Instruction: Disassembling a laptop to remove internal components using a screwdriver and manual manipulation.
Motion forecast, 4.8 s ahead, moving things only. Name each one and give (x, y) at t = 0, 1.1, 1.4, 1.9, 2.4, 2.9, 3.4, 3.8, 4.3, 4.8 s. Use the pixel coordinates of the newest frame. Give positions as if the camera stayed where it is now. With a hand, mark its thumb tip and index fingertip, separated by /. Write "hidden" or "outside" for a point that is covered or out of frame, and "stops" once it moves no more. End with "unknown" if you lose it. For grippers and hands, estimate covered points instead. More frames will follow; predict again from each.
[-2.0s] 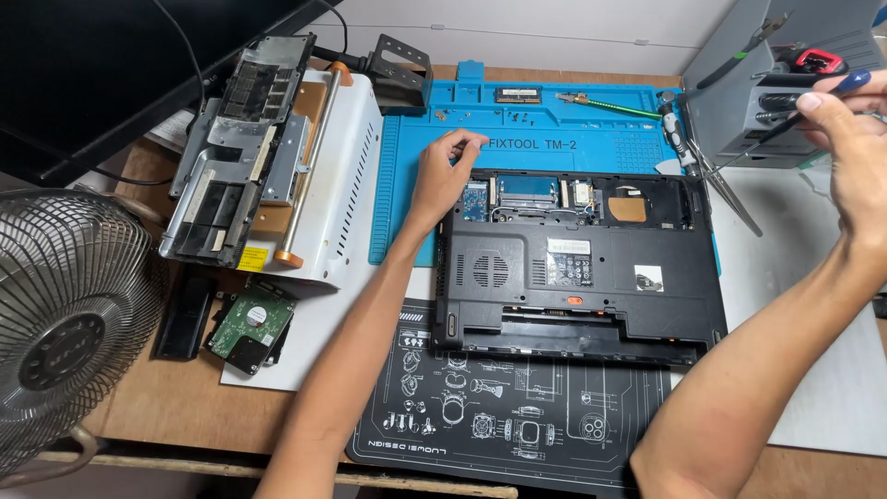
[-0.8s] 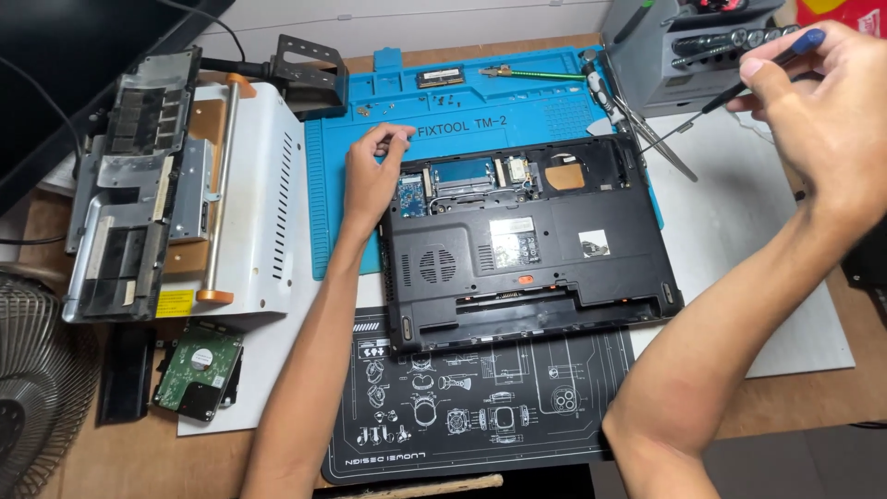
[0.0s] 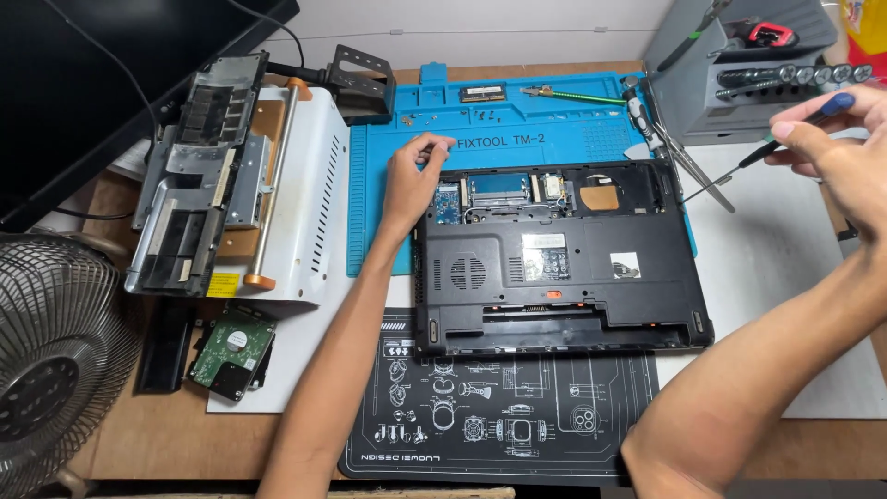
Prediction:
black screwdriver with blue cap: (766, 150) (751, 146) (752, 145) (755, 145) (757, 139) (758, 138) (750, 139) (719, 98) (607, 97) (588, 97)
right hand: (776, 121)/(778, 121) (759, 126)/(756, 116) (761, 127)/(756, 116) (764, 122)/(762, 118) (769, 111)/(766, 112) (770, 110)/(767, 111) (754, 110)/(764, 107) (728, 74)/(732, 69) (615, 71)/(624, 51) (593, 69)/(608, 53)

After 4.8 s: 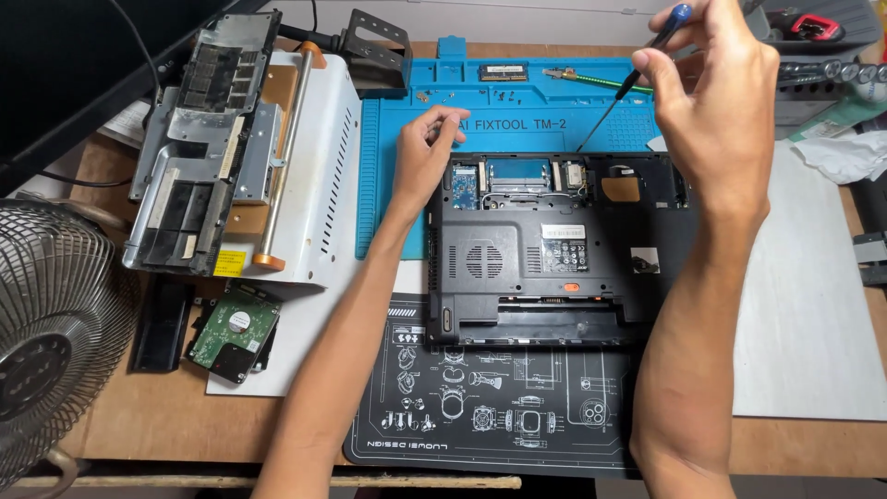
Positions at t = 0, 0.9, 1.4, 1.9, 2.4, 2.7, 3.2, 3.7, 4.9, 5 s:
black screwdriver with blue cap: (632, 79) (637, 90) (545, 71) (449, 117) (442, 117) (441, 143) (440, 156) (447, 158) (455, 142) (454, 149)
left hand: (457, 117)/(472, 116) (457, 114)/(473, 117) (431, 98)/(459, 110) (383, 90)/(451, 107) (383, 90)/(450, 113) (387, 90)/(453, 108) (422, 94)/(457, 112) (462, 109)/(478, 139) (453, 155)/(472, 151) (461, 164)/(487, 104)
right hand: (640, 48)/(661, 31) (650, 66)/(675, 59) (559, 47)/(576, 30) (452, 102)/(462, 90) (439, 100)/(452, 89) (432, 121)/(443, 109) (428, 142)/(464, 132) (431, 150)/(465, 136) (451, 127)/(465, 117) (435, 136)/(454, 136)

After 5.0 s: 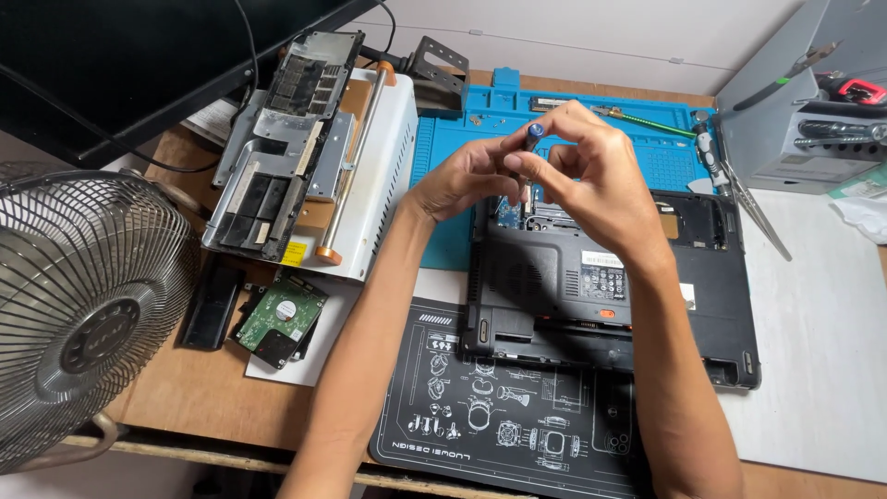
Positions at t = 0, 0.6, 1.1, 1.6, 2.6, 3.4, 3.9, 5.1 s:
black screwdriver with blue cap: (517, 171) (518, 166) (521, 164) (521, 161) (551, 135) (605, 113) (601, 113) (669, 100)
left hand: (519, 185)/(548, 133) (512, 162)/(528, 186) (511, 162)/(529, 190) (515, 177)/(542, 172) (517, 176)/(527, 175) (523, 180)/(535, 178) (522, 178)/(531, 178) (527, 180)/(524, 184)
right hand: (508, 157)/(524, 159) (524, 146)/(520, 130) (527, 143)/(529, 126) (513, 149)/(523, 138) (564, 121)/(567, 103) (624, 93)/(638, 85) (621, 94)/(635, 79) (693, 75)/(721, 63)

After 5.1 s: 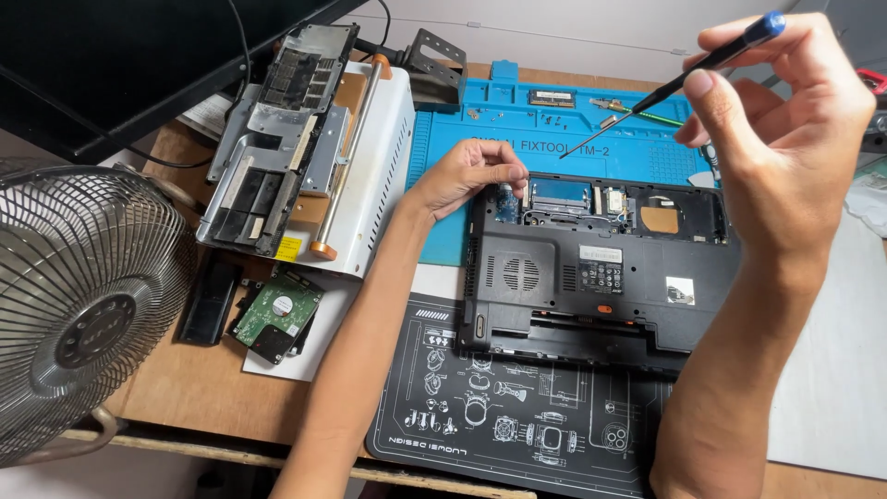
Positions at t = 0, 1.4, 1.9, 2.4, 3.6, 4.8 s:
black screwdriver with blue cap: (665, 91) (871, 96) outside outside (832, 102) (750, 300)
tiny screw: (525, 179) (545, 158) hidden hidden hidden hidden
left hand: (523, 175)/(521, 179) (544, 160)/(540, 162) (558, 115)/(564, 121) (517, 129)/(526, 125) (512, 164)/(523, 160) (495, 151)/(509, 149)
right hand: (690, 66)/(719, 52) (848, 68)/outside (880, 63)/outside (882, 74)/outside (786, 109)/(796, 146) (748, 295)/(752, 326)

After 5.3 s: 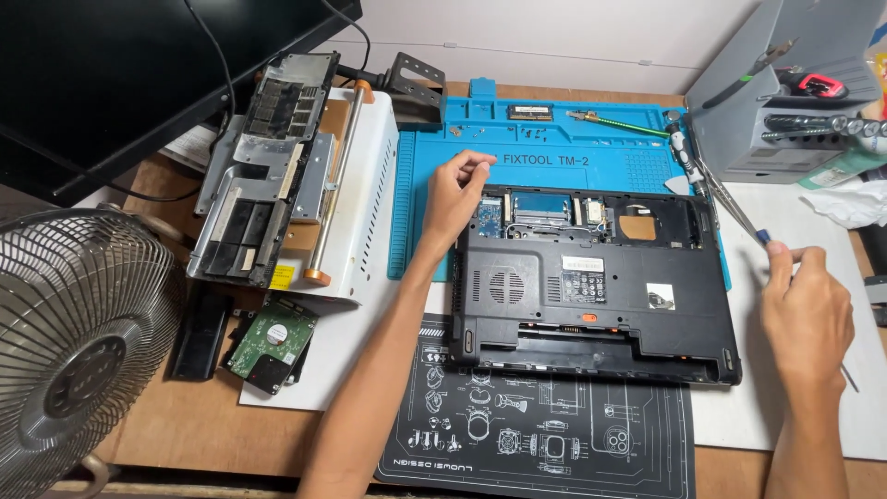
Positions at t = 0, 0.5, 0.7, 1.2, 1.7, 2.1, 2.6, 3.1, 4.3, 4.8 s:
black screwdriver with blue cap: (797, 294) (764, 269) (768, 277) (776, 282) (786, 288) (797, 295) stops
metal tweezers: (735, 208) (735, 208) (735, 208) (725, 197) (741, 190) (754, 193) (700, 205) (643, 226) (640, 216) (659, 212)
right hand: (780, 247)/(793, 269) (749, 260)/(761, 252) (751, 263)/(759, 254) (738, 213)/(749, 198) (752, 207)/(745, 185) (747, 204)/(762, 179) (706, 219)/(709, 202) (657, 242)/(660, 231) (662, 239)/(656, 213) (678, 234)/(684, 223)

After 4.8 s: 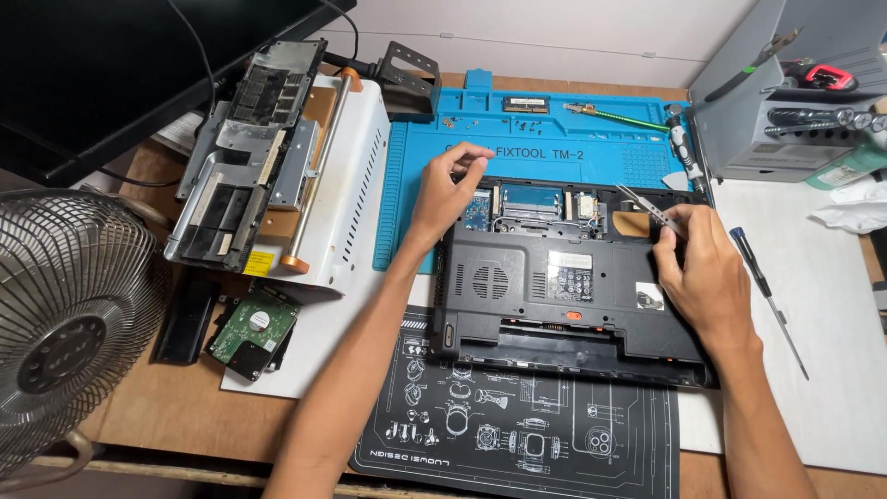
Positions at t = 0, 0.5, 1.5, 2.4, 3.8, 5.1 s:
metal tweezers: (651, 209) (633, 207) (651, 200) (637, 209) stops
right hand: (668, 232)/(676, 221) (655, 232)/(659, 215) (672, 225)/(673, 217) (668, 229)/(660, 213) (663, 231)/(659, 220) (657, 229)/(657, 225)

